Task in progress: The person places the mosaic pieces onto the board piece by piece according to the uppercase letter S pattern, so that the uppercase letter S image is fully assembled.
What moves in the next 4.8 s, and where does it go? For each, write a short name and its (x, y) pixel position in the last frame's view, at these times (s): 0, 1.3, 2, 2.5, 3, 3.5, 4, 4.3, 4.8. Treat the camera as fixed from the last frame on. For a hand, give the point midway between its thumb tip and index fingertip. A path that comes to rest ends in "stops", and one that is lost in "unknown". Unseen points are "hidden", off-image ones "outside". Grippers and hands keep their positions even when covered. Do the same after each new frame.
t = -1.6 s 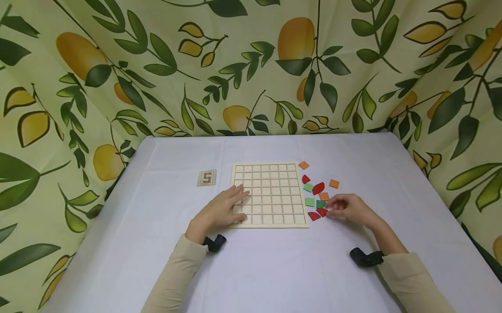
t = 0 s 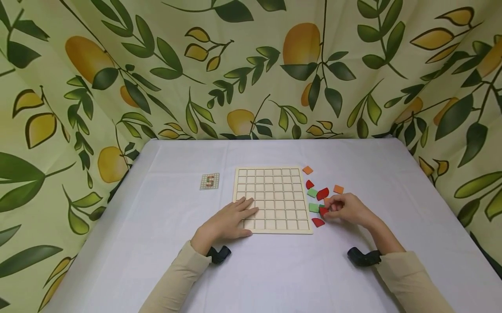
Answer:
red quarter-circle mosaic piece: (324, 211) (300, 189) (286, 184) (279, 180) stops
right hand: (328, 215) (304, 192) (290, 186) (283, 183) (281, 182) (281, 182) (281, 181) (283, 180) (295, 179)

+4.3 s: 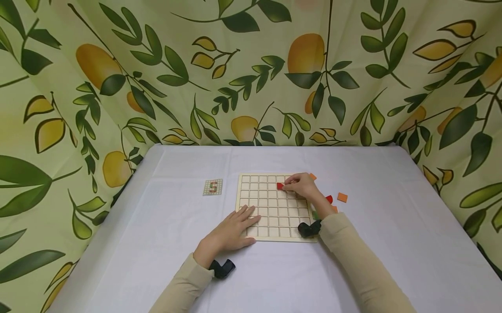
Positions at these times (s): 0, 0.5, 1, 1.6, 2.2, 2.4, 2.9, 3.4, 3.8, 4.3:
right hand: (287, 186) (299, 185) (312, 185) (324, 194) (331, 204) (333, 207) (337, 212) stops

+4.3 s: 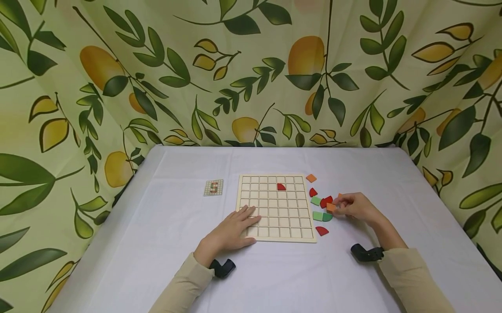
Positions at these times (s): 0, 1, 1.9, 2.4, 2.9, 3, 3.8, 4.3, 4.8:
orange square mosaic piece: (331, 207) (313, 201) (295, 195) (286, 194) (280, 189) (279, 188) (272, 187) stops
right hand: (338, 210) (318, 203) (300, 198) (292, 196) (284, 191) (283, 191) (276, 189) stops

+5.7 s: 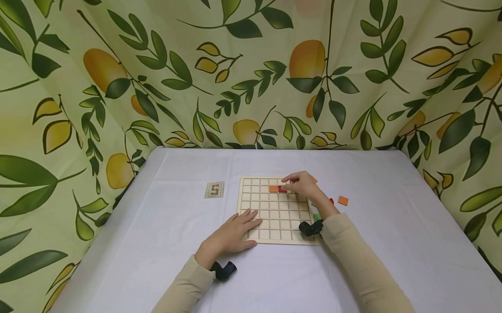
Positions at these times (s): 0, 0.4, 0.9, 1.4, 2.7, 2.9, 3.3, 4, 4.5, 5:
red quarter-circle mosaic piece: (314, 195) (314, 195) (314, 195) (314, 195) (314, 195) (313, 194) (313, 194) (313, 193) (309, 192) (303, 193)
right hand: (285, 186) (293, 184) (302, 186) (310, 189) (317, 194) (318, 194) (318, 194) (318, 194) (315, 194) (308, 194)

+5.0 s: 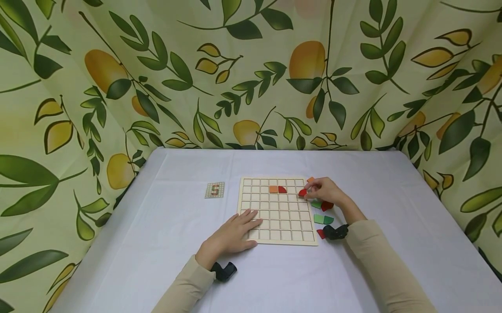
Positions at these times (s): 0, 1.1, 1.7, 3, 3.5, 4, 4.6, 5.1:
red quarter-circle mosaic piece: (303, 193) (287, 191) (278, 190) (266, 189) stops
right hand: (308, 194) (291, 194) (283, 192) (270, 190) (268, 190) (269, 190) stops

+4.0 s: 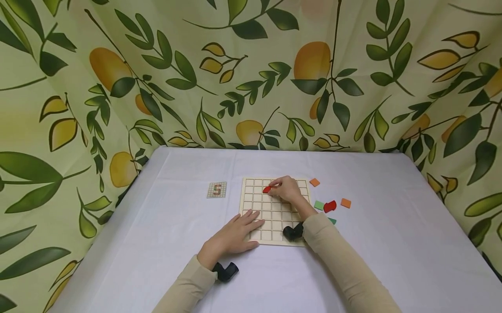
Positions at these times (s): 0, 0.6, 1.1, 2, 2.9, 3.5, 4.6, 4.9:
right hand: (271, 190) (272, 190) (274, 193) (287, 194) (305, 198) (318, 203) (326, 209) (326, 209)

